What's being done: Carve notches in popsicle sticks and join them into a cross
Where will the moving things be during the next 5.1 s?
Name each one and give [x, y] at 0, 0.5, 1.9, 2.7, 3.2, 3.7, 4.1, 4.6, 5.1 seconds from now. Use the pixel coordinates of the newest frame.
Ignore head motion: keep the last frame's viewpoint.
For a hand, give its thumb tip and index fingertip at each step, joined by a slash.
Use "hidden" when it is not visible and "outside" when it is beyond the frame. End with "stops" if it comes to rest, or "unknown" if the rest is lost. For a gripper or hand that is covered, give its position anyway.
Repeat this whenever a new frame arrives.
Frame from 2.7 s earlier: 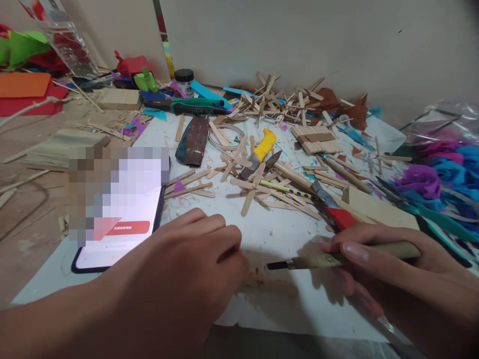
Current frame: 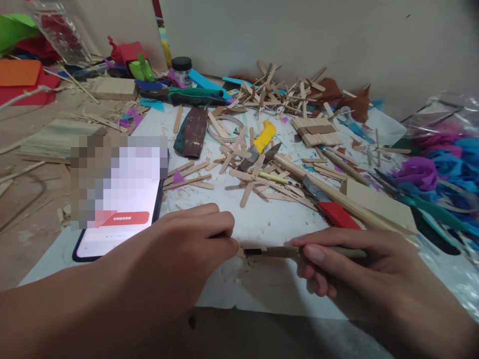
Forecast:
wood-handled carving knife: [305, 252] [320, 256] [313, 255] [314, 251] [305, 262] [310, 258] [315, 247] [310, 216] [310, 216]
notched popsicle stick: [245, 254] [242, 254] [241, 252] [243, 251] [239, 253] [240, 251] [244, 247] [248, 235] [239, 223]
left hand: [209, 248]/[221, 274] [220, 238]/[220, 268] [217, 238]/[220, 263] [215, 238]/[215, 267] [213, 240]/[214, 266] [213, 238]/[214, 266] [218, 240]/[224, 254] [225, 243]/[221, 254] [224, 226]/[217, 224]
right hand: [290, 241]/[295, 267] [311, 241]/[295, 264] [303, 241]/[295, 265] [293, 243]/[286, 250] [289, 248]/[282, 258] [293, 246]/[287, 258] [306, 242]/[287, 239] [320, 236]/[298, 225] [310, 200]/[294, 204]

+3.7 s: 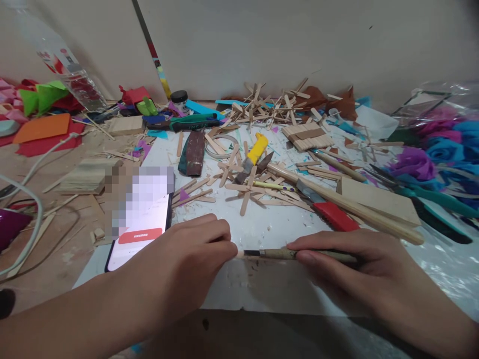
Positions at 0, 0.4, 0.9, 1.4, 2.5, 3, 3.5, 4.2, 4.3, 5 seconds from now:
wood-handled carving knife: [299, 255] [304, 245] [301, 217] stops
notched popsicle stick: [244, 256] [249, 253] [251, 241] [245, 231] [238, 162] [258, 192] [260, 201] [253, 232] [255, 232] [266, 242]
notched popsicle stick: hidden hidden hidden hidden hidden [295, 217] [277, 229] [272, 245] [274, 247] [267, 246]
left hand: [219, 246]/[223, 273] [224, 248]/[230, 260] [231, 250]/[228, 261] [231, 235]/[224, 234] [239, 168]/[228, 160] [273, 219]/[255, 198] [249, 221]/[260, 215] [263, 229]/[256, 225] [260, 234]/[259, 232] [269, 247]/[266, 238]
right hand: [288, 247]/[287, 259] [302, 243]/[288, 242] [318, 236]/[297, 228] [305, 203]/[292, 208] [286, 210]/[285, 196] [306, 217]/[291, 237] [293, 236]/[276, 251] [271, 249]/[279, 283] [274, 249]/[275, 278] [264, 259]/[261, 277]

